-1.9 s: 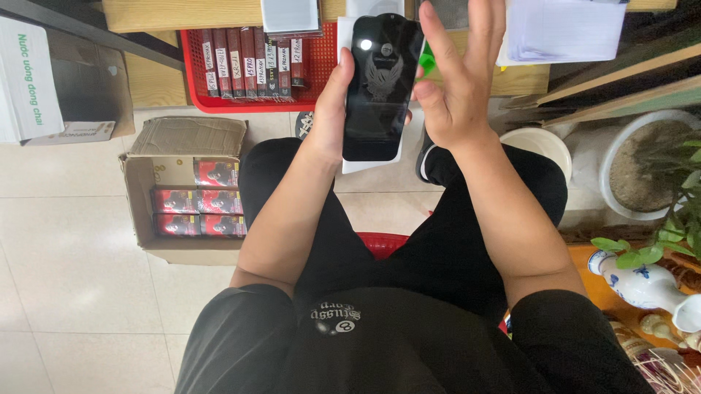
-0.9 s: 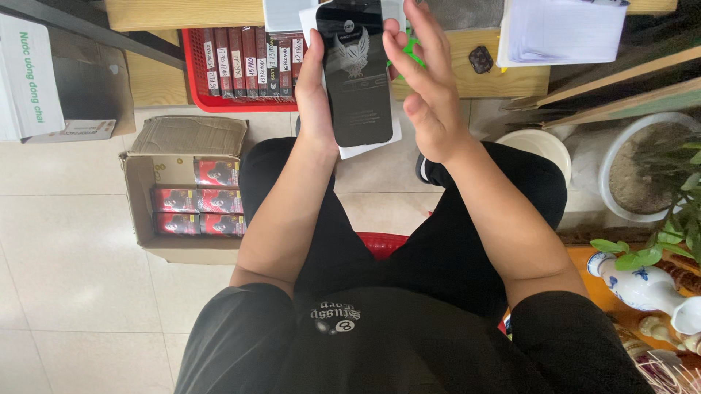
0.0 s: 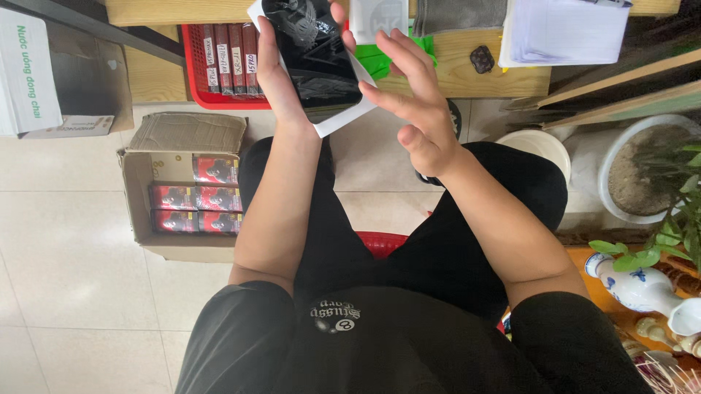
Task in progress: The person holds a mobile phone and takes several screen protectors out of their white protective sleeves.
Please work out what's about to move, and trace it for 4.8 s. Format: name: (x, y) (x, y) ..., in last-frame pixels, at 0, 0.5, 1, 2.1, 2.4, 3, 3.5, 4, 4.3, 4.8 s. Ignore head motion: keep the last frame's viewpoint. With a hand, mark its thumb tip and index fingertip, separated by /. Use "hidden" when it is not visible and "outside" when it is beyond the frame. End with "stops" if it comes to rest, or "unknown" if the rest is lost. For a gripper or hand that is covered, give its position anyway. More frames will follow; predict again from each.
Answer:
black glass screen protector: (313, 57) (313, 54) (318, 41) (318, 47) (326, 48) (362, 64) (397, 74) (410, 94) (415, 85) (437, 77)
white protective sleeve: (314, 70) (314, 67) (317, 61) (318, 64) (310, 71) (342, 70) (377, 72) (397, 81) (396, 80) (391, 68)
left hand: (265, 21)/(325, 8) (263, 22)/(323, 6) (262, 21)/(309, 5) (254, 24)/(314, 7) (274, 18)/(332, 9) (353, 44)/(356, 23) (410, 103)/(387, 9) (427, 129)/(416, 22) (430, 130)/(411, 20) (417, 93)/(405, 18)
right hand: (411, 138)/(359, 99) (406, 135)/(362, 88) (390, 149)/(357, 91) (412, 131)/(375, 79) (404, 153)/(368, 93) (393, 157)/(352, 114) (429, 125)/(385, 81) (453, 103)/(415, 51) (457, 86)/(442, 18) (481, 39)/(463, 8)

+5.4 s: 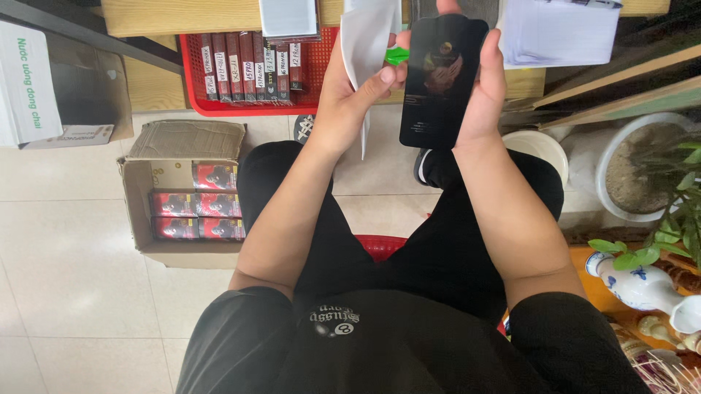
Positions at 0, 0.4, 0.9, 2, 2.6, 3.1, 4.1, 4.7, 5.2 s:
right hand: (496, 39)/(439, 8) (497, 44)/(440, 15) (497, 48)/(438, 19) (493, 34)/(433, 17) (493, 39)/(434, 13) (491, 44)/(435, 18) stops

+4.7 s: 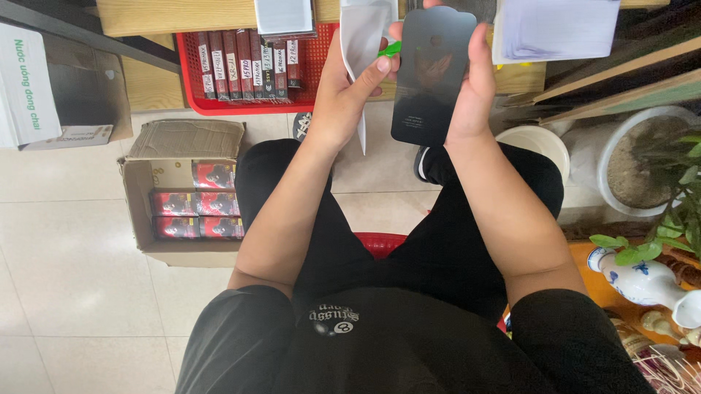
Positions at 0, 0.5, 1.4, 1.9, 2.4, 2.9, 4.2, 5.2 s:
black glass screen protector: (432, 77) (431, 76) (436, 73) (399, 55) (377, 61) (378, 62) (383, 65) (383, 66)
white protective sleeve: (363, 57) (362, 57) (367, 67) (378, 81) (351, 86) (351, 89) stops
left hand: (386, 65)/(377, 39) (386, 65)/(376, 32) (396, 77)/(385, 25) (409, 88)/(395, 24) (347, 60)/(398, 46) (346, 64)/(401, 58) (355, 66)/(406, 62) (354, 65)/(398, 55)
right hand: (485, 34)/(427, 14) (485, 29)/(426, 14) (486, 26)/(444, 14) (435, 57)/outside (424, 52)/(400, 49) (420, 56)/(400, 55) (419, 56)/(403, 68) (419, 56)/(411, 77)

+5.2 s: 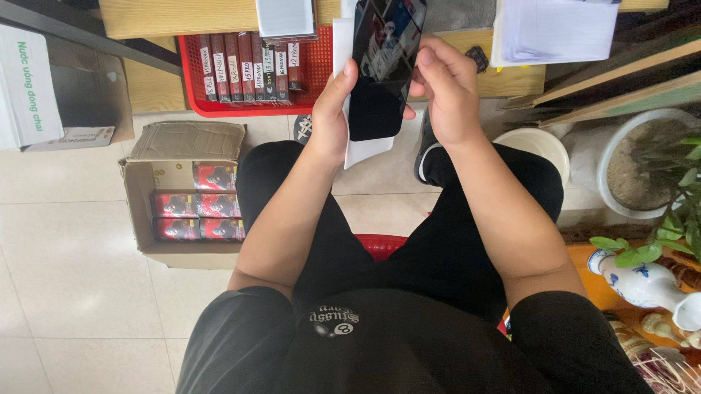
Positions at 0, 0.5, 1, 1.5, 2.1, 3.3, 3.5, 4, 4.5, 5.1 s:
black glass screen protector: (384, 68) (385, 68) (391, 68) (426, 70) (474, 28) (417, 32) (415, 30) hidden hidden hidden
white protective sleeve: (357, 93) (357, 93) (357, 79) (400, 68) (390, 66) (394, 89) (394, 94) (394, 92) (388, 89) (361, 76)
left hand: (356, 67)/(399, 57) (355, 68)/(404, 61) (368, 72)/(408, 65) (400, 82)/(418, 60) (392, 80)/(393, 69) (400, 79)/(388, 100) (401, 78)/(402, 74) (397, 72)/(397, 64) (393, 71)/(392, 62) (348, 42)/(350, 51)
right hand: (419, 59)/(412, 79) (419, 59)/(408, 77) (427, 60)/(410, 39) (433, 52)/(448, 8) (533, 6)/outside (446, 34)/(430, 5) (434, 44)/(427, 16) (412, 63)/(411, 37) (409, 64)/(405, 44) (368, 142)/(359, 117)

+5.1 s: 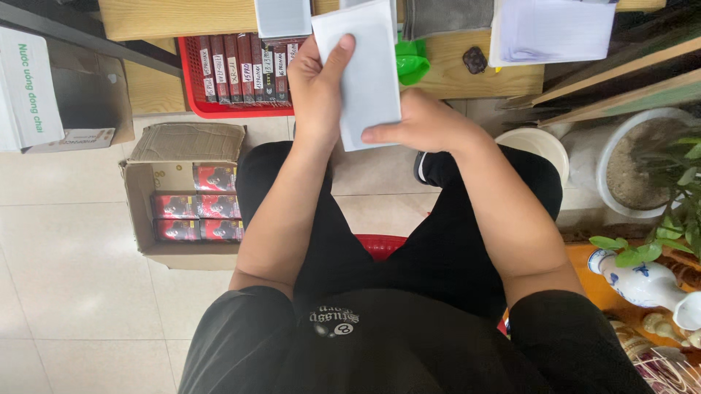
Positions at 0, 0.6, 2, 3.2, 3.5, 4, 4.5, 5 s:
white protective sleeve: (361, 77) (367, 67) (361, 64) (400, 67) (411, 68) (379, 51) (357, 41) (338, 60)
left hand: (349, 42)/(350, 51) (356, 38)/(355, 62) (352, 35)/(354, 45) (406, 82)/(395, 51) (416, 99)/(411, 64) (384, 58)/(376, 51) (360, 42)/(352, 34) (309, 10)/(309, 26)
right hand: (369, 142)/(360, 117) (365, 118)/(350, 97) (394, 75)/(396, 86) (427, 44)/(440, 67) (452, 19)/(455, 42) (405, 47)/(411, 66) (375, 92)/(377, 100) (369, 119)/(376, 135)

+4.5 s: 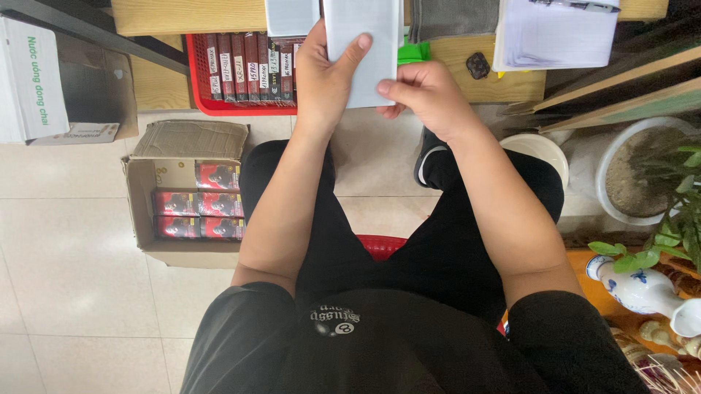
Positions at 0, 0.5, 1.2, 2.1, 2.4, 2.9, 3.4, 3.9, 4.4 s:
white protective sleeve: (364, 42) (344, 59) (390, 60) (316, 16) (297, 4) outside (294, 8) stops
left hand: (366, 42)/(358, 35) (318, 10)/(317, 26) (377, 76)/(382, 37) unknown
right hand: (380, 92)/(381, 100) (373, 119)/(379, 135) (406, 56)/(401, 57) (423, 36)/(417, 46) (422, 40)/(415, 50) (416, 46)/(411, 55) (433, 32)/(426, 40) (431, 35)/(425, 46) (425, 40)/(421, 49)

